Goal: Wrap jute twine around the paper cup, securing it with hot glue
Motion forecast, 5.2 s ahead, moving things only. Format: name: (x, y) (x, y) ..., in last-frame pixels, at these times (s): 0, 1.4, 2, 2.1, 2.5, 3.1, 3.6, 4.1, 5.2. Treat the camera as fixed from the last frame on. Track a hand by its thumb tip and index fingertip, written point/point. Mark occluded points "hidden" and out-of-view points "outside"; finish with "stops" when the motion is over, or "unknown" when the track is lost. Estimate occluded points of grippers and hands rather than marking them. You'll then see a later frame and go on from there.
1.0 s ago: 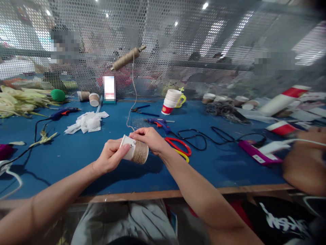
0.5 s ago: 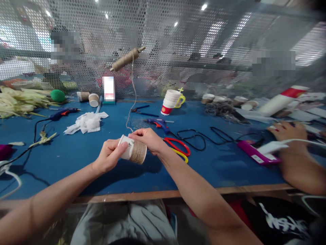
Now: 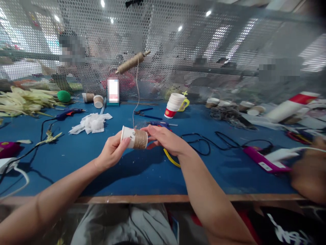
twine-wrapped paper cup: (134, 138) (138, 148) (138, 147) (138, 147) (137, 149) (136, 149) (136, 149) (136, 149) (138, 152)
left hand: (128, 139)/(136, 142) (136, 153)/(137, 153) (136, 151)/(138, 150) (136, 151)/(138, 150) (137, 151)/(138, 152) (136, 151)/(135, 153) (135, 150)/(137, 151) (136, 151)/(136, 152) (138, 148)/(135, 156)
right hand: (145, 126)/(138, 132) (136, 138)/(138, 139) (137, 136)/(139, 138) (137, 137)/(140, 139) (136, 138)/(140, 140) (136, 139)/(139, 141) (136, 139)/(138, 140) (136, 138)/(138, 140) (134, 142)/(136, 141)

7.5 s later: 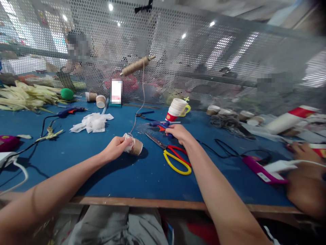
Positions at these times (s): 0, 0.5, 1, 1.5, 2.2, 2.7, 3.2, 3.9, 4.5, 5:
blue hot glue gun: (162, 126) (161, 132) (157, 138) (156, 142) (157, 141) (156, 141) (155, 142) (158, 139) stops
right hand: (165, 131)/(166, 133) (156, 141)/(157, 144) (152, 145)/(156, 151) (152, 149)/(155, 153) (153, 147)/(158, 152) (153, 148)/(156, 153) (154, 150)/(157, 155) (155, 146)/(155, 149) stops

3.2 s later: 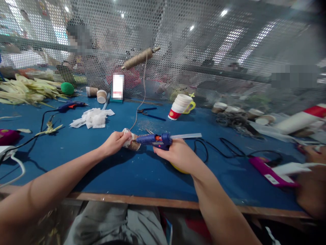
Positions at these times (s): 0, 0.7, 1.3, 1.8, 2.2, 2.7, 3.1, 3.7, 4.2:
right hand: (155, 148)/(159, 153) (156, 143)/(156, 146) (156, 143)/(157, 147) (156, 144)/(157, 148) (156, 144)/(157, 149) (157, 145)/(157, 150) stops

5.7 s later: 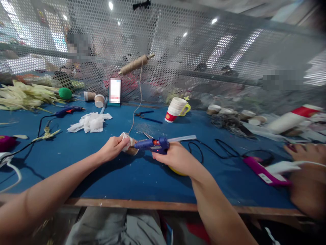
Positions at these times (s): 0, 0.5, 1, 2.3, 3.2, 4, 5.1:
blue hot glue gun: (155, 144) (155, 143) (158, 141) (160, 141) (161, 140) (161, 140) hidden
right hand: (154, 152)/(156, 157) (154, 152)/(155, 157) (155, 149)/(156, 153) (157, 149)/(158, 155) (156, 149)/(159, 154) (157, 148)/(159, 154) (151, 127)/(151, 130)

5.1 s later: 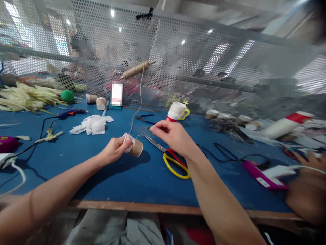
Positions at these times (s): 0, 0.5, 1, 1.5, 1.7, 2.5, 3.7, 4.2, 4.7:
twine-wrapped paper cup: (133, 146) (133, 145) (135, 146) (137, 152) (137, 152) (135, 151) (139, 153) (137, 153) (137, 151)
left hand: (130, 140)/(129, 149) (131, 140)/(129, 149) (131, 141)/(130, 150) (136, 149)/(132, 158) (134, 145)/(130, 156) (134, 142)/(133, 153) (136, 148)/(132, 159) (135, 146)/(131, 158) (134, 143)/(133, 155)

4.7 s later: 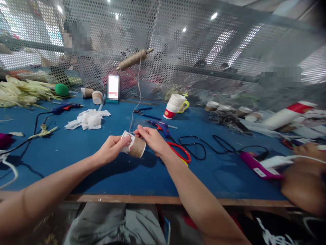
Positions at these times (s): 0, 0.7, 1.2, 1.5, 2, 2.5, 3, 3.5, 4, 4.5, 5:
twine-wrapped paper cup: (133, 145) (130, 136) (132, 135) (129, 139) (129, 143) stops
blue hot glue gun: (161, 126) (161, 126) (161, 126) (161, 126) (161, 126) (159, 124) (158, 124) (166, 123) (156, 138) (153, 140) (154, 140)
left hand: (130, 137)/(129, 149) (133, 145)/(133, 138) (134, 149)/(135, 138) (125, 126)/(132, 134) (130, 133)/(131, 139) (131, 133)/(131, 141) (132, 136)/(131, 143) (130, 134)/(128, 145) (128, 131)/(130, 141) stops
right hand: (137, 125)/(134, 135) (134, 132)/(130, 132) (135, 136)/(134, 128) (133, 146)/(131, 131) (141, 133)/(139, 133) (153, 123)/(149, 121) (161, 132)/(162, 131) (157, 129)/(157, 132) (149, 146)/(157, 152) stops

